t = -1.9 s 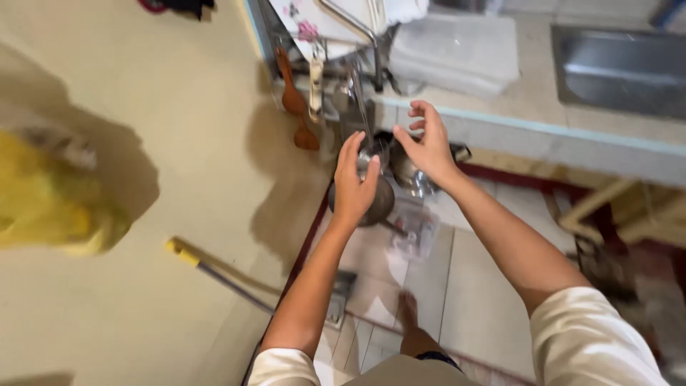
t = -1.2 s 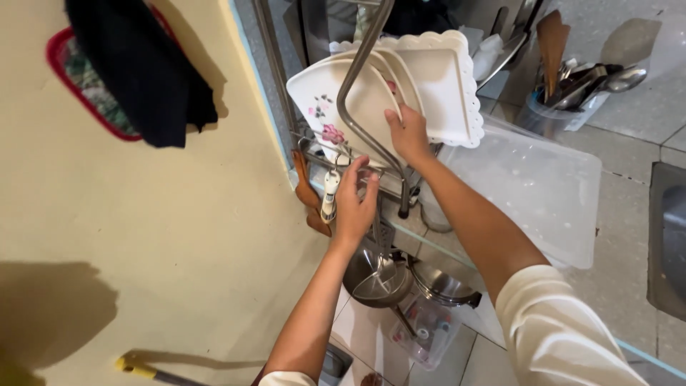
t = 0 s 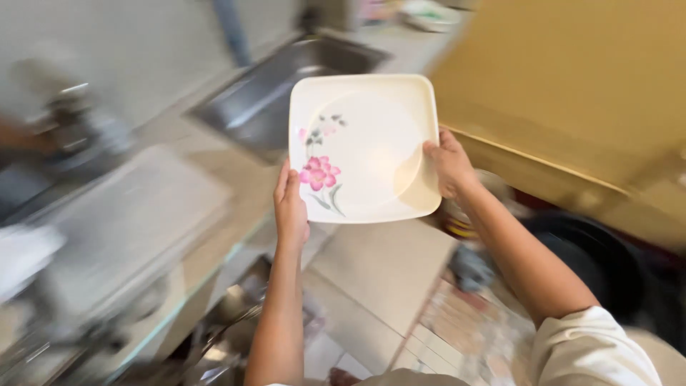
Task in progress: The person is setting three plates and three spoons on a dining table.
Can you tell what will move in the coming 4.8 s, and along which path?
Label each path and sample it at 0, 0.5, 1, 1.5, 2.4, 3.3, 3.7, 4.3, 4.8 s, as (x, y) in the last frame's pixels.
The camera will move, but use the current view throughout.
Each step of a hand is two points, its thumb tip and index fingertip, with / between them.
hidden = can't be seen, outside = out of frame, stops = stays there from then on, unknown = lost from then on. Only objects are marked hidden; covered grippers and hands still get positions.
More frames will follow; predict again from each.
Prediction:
square white plate with pink flower: (364, 148) outside outside outside outside outside outside outside outside
left hand: (293, 172)/(294, 159) (594, 185)/(603, 173) outside outside outside outside outside outside outside
right hand: (426, 141)/(422, 130) outside outside outside outside outside outside outside outside

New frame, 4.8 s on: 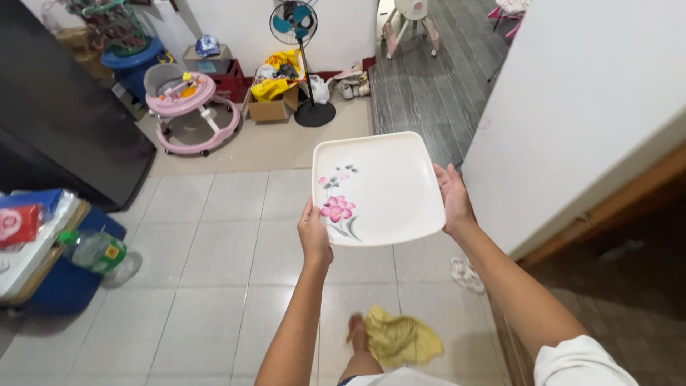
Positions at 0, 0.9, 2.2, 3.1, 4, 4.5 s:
square white plate with pink flower: (377, 189) (407, 47) outside outside outside outside
left hand: (315, 206)/(317, 194) (366, 51)/(369, 49) outside outside outside outside
right hand: (452, 165)/(423, 162) (456, 32)/(442, 34) outside outside outside outside

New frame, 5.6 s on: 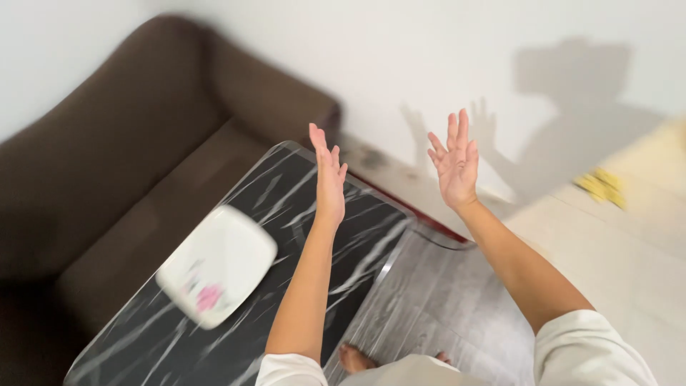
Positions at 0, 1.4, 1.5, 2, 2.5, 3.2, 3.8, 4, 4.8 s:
left hand: (319, 149)/(311, 126) outside outside outside outside outside outside outside outside
right hand: (477, 139)/(464, 110) outside outside outside outside outside outside outside outside

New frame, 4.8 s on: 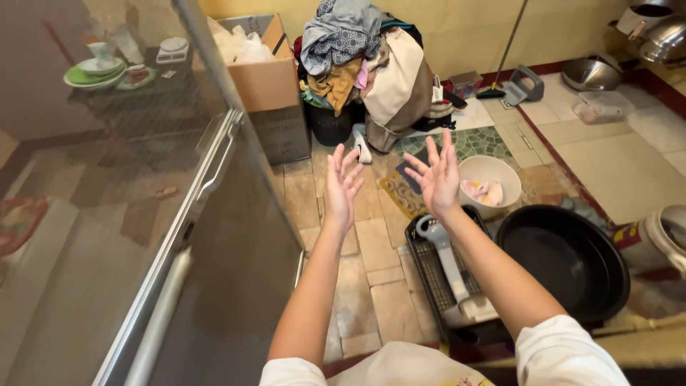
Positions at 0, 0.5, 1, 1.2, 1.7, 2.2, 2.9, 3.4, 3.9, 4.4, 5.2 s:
left hand: (329, 158)/(341, 144) (356, 72)/(371, 69) (421, 15)/(436, 19) outside/(467, 5) outside outside outside outside outside outside outside
right hand: (454, 146)/(447, 127) (448, 65)/(448, 55) (497, 23)/(501, 19) (522, 4)/(526, 1) outside outside outside outside outside outside outside

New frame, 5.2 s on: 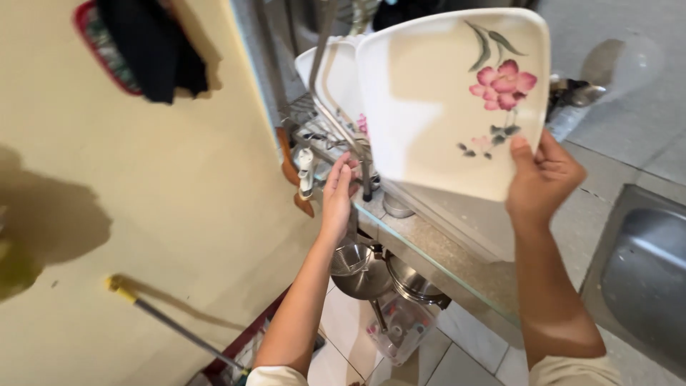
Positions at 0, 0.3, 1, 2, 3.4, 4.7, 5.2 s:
square white plate with pink flower: (450, 105) (341, 146) outside hidden hidden hidden hidden
left hand: (344, 167)/(348, 154) (280, 211)/(271, 189) outside unknown
right hand: (516, 138)/(529, 118) (411, 151)/(409, 134) outside unknown

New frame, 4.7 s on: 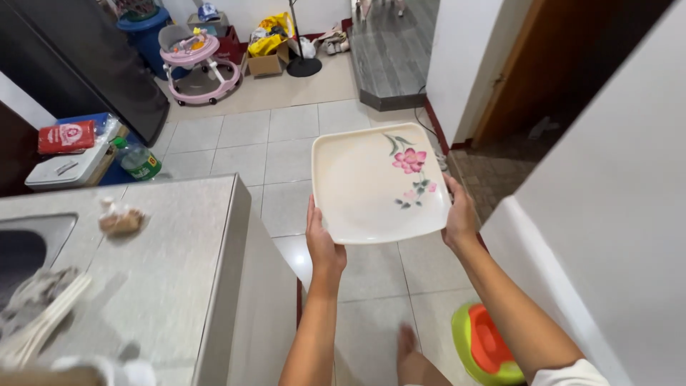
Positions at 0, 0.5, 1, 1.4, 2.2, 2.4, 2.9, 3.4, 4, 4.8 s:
square white plate with pink flower: (379, 183) (348, 84) (325, 21) outside outside outside outside outside outside outside
left hand: (316, 209)/(318, 191) (302, 101)/(302, 94) (287, 30)/(288, 27) outside outside outside outside outside outside outside
right hand: (455, 182)/(438, 173) (402, 77)/(392, 79) (365, 19)/(360, 20) outside outside outside outside outside outside outside

